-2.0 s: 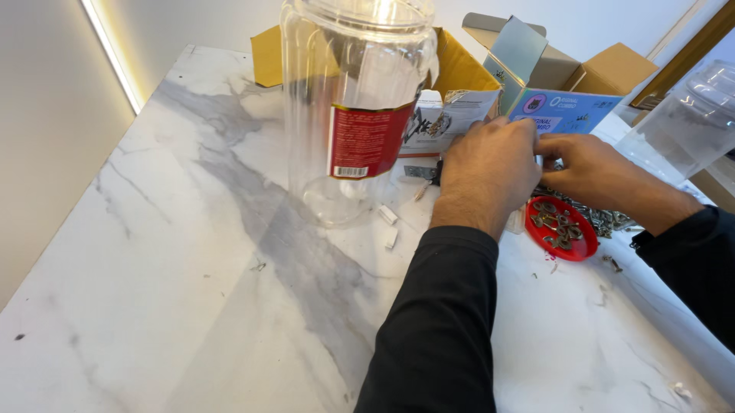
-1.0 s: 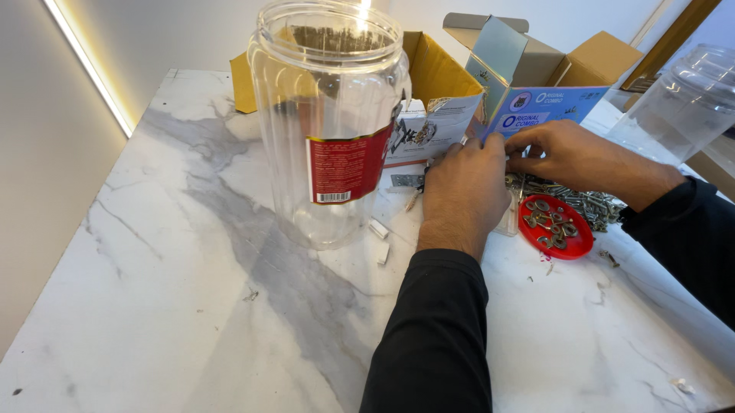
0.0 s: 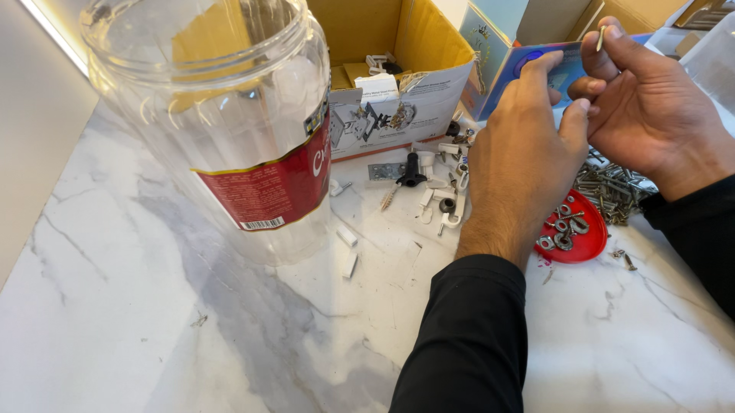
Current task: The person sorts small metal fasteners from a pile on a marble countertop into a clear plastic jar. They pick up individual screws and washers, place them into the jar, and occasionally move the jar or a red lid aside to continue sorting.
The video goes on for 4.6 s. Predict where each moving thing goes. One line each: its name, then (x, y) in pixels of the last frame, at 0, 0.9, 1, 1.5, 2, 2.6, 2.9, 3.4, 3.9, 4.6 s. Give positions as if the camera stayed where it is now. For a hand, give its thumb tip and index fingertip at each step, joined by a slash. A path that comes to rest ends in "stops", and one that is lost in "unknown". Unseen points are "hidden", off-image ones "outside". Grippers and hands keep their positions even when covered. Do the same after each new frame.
left hand: (586, 103)/(552, 54) (540, 91)/(544, 53) (500, 82)/(510, 40) (471, 55)/(425, 66) (567, 173)/(539, 157) (536, 189)/(517, 161) (519, 168)/(517, 162) (516, 171)/(518, 163) (518, 163)/(522, 154) (523, 144)/(532, 121)
right hand: (611, 22)/(601, 32) (584, 45)/(553, 54) (575, 51)/(560, 66) (564, 62)/(555, 70) (550, 93)/(546, 93) (529, 134)/(519, 120) (530, 152)/(518, 128) (538, 148)/(524, 124) (544, 150)/(530, 129) (544, 147)/(529, 114)

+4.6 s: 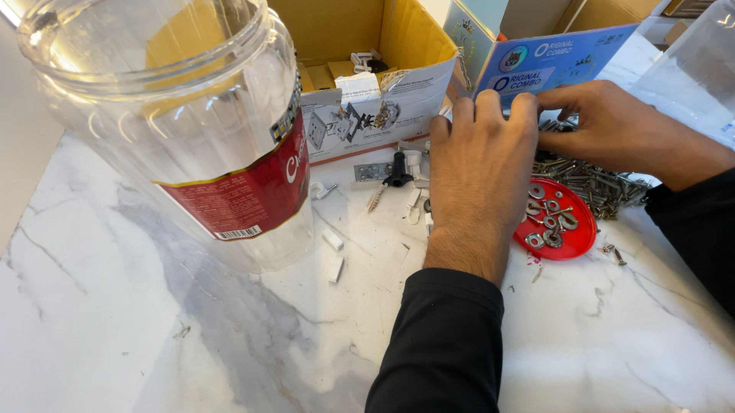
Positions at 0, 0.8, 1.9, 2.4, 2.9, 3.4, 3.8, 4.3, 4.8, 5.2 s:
left hand: (509, 139)/(517, 115) (519, 118)/(515, 103) (516, 89)/(527, 28) (413, 63)/(380, 6) (436, 79)/(422, 28) (482, 134)/(485, 127) (472, 145)/(472, 142) (485, 133)/(488, 91) (505, 119)/(510, 64) (516, 105)/(528, 48)
right hand: (531, 141)/(517, 107) (551, 85)/(547, 67) (555, 61)/(534, 49) (533, 74)/(523, 70) (504, 120)/(498, 104) (511, 126)/(505, 101) (505, 136)/(496, 117) (516, 119)/(508, 107) (535, 95)/(533, 89) (545, 81)/(541, 77)

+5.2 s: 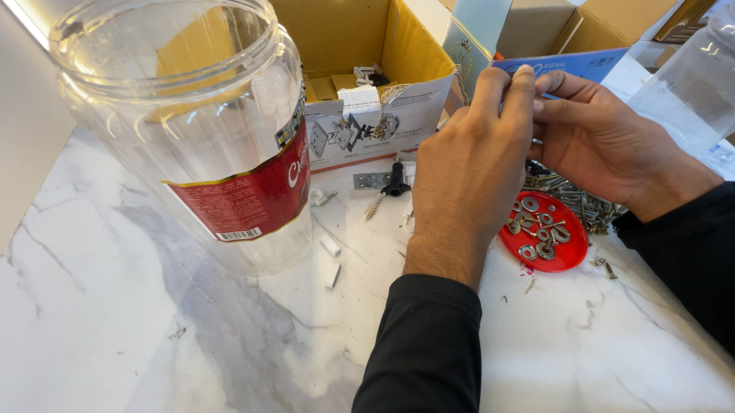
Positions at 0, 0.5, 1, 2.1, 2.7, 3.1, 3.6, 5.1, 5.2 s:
left hand: (509, 119)/(520, 66) (492, 67)/outside (435, 74)/(396, 24) (511, 130)/(519, 112) (487, 169)/(488, 167) (491, 173)/(494, 168) (489, 165)/(493, 157) (498, 158)/(505, 156) (502, 159)/(507, 155)
right hand: (537, 98)/(533, 94) (530, 103)/(527, 103) (519, 119)/(514, 115) (539, 108)/(532, 107) (519, 144)/(515, 130) (514, 153)/(509, 137) (512, 157)/(506, 138) (538, 135)/(527, 120) (535, 135)/(526, 120)

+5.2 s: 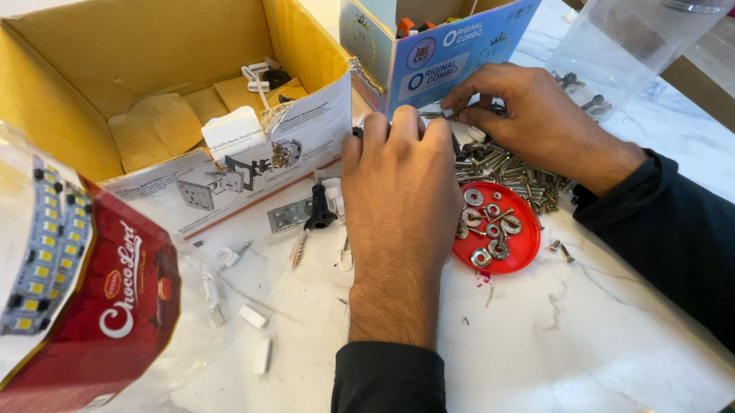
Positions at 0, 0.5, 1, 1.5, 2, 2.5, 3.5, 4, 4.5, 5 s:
long dark screw: (435, 114) (450, 89) (420, 112) (409, 108) (417, 91) (426, 70) outside outside outside outside
left hand: (428, 160)/(433, 155) (438, 136)/(438, 91) (434, 117)/(432, 80) (439, 136)/(422, 104) (444, 144)/(412, 88) (474, 140)/(448, 82) (661, 139)/(669, 49) outside (720, 108)/outside (724, 111)/outside
right hand: (460, 119)/(447, 104) (470, 96)/(462, 80) (453, 100)/(443, 72) (446, 103)/(436, 65) (449, 92)/(430, 76) (468, 82)/(449, 78) outside outside outside outside

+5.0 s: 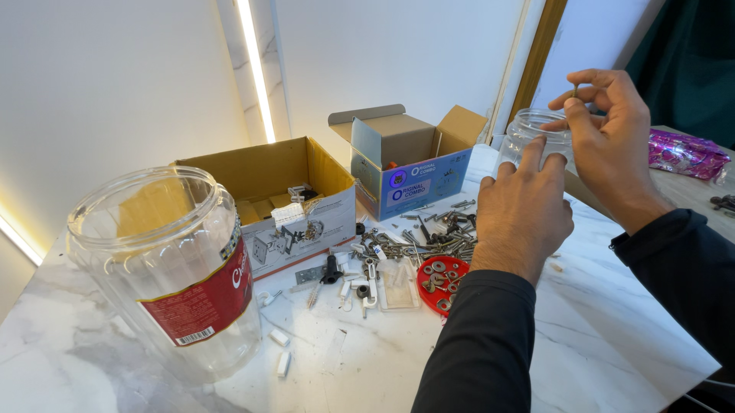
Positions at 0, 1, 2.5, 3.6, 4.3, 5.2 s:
left hand: (562, 212)/(555, 166) (556, 212)/(544, 173) (413, 242)/(409, 231) (405, 250)/(407, 245) (407, 254)/(409, 246) (409, 255)/(407, 247)
right hand: (574, 101)/(574, 78) (547, 123)/(549, 121) (396, 194)/(391, 183) (413, 233)/(397, 222) (452, 217)/(436, 211) (448, 220)/(432, 208)

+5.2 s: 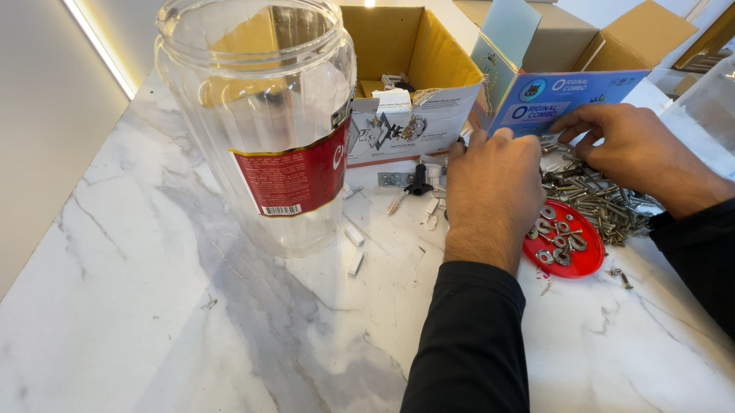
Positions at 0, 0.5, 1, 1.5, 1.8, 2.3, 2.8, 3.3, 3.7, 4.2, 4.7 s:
thin brass-colored screw: hidden hidden hidden hidden hidden (560, 135) (556, 120) (564, 107) (571, 96) (567, 105) (695, 61)
left hand: (527, 177)/(525, 167) (528, 172)/(527, 165) (534, 168)/(530, 165) (561, 157)/(557, 105) (558, 153)/(557, 135) (575, 134)/(555, 130) (582, 111)/(559, 115) (571, 104)/(553, 116) (560, 107)/(559, 101) (565, 116)/(563, 96) (669, 130)/(657, 92)
right hand: (579, 150)/(561, 131) (570, 155)/(548, 129) (570, 154)/(554, 127) (567, 127)/(557, 98) (570, 133)/(558, 101) (574, 125)/(556, 105) (588, 116)/(570, 108) (570, 109)/(564, 117) (580, 95)/(572, 108) (587, 90)/(592, 108) (723, 45)/(731, 44)

